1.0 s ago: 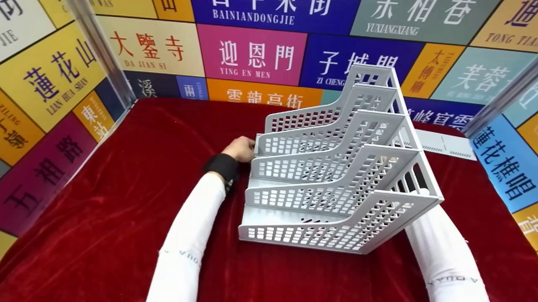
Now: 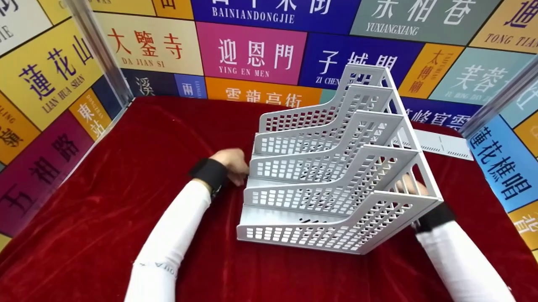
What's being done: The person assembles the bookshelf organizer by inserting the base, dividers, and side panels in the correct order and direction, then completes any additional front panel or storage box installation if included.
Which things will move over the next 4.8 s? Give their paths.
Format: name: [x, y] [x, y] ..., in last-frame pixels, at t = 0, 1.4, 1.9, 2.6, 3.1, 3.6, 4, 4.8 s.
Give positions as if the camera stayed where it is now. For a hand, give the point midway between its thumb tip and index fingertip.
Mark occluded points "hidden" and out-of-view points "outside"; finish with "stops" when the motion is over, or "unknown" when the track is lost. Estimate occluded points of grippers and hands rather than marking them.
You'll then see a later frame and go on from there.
gray perforated divider rack: [341, 171] [341, 171] [342, 172] [355, 168] [326, 143] [308, 147] [317, 147] [326, 150]
wide gray slotted base panel: [294, 185] [294, 185] [295, 186] [300, 174] [249, 145] [250, 135] [270, 135] [281, 138]
left hand: [252, 170] [251, 189] [254, 190] [267, 171] [255, 119] [258, 98] [279, 81] [295, 59]

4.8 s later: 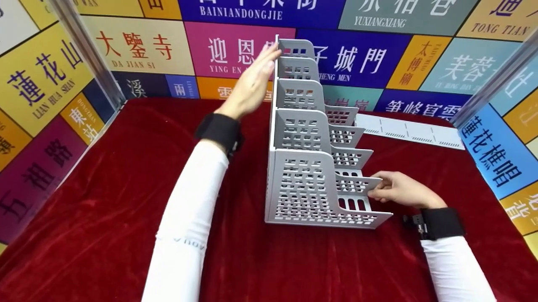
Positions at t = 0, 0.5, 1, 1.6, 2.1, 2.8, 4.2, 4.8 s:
narrow gray front panel: [409, 131] [409, 131] [409, 131] [409, 131] [409, 131] [407, 124] [419, 161] [419, 165]
left hand: [283, 55] [284, 56] [290, 67] [297, 140] [293, 146] stops
right hand: [372, 186] [367, 191] [367, 192] [366, 192] [385, 144] [397, 125] [396, 151] [399, 150]

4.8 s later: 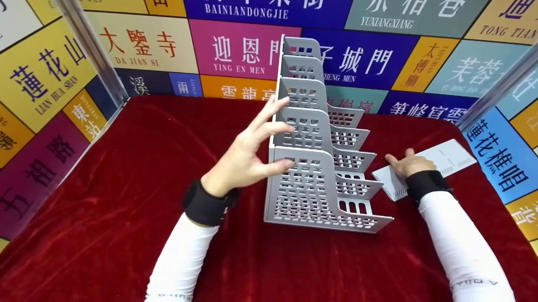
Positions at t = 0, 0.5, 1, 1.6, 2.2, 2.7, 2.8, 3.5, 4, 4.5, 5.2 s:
narrow gray front panel: [425, 168] [433, 163] [397, 153] [408, 150] [405, 151] [409, 149] [409, 149] [395, 155] [397, 153] [402, 153] [395, 152]
right hand: [403, 153] [441, 143] [410, 136] [421, 136] [422, 135] [426, 133] [425, 133] [413, 135] [414, 135] [419, 136] [410, 136]

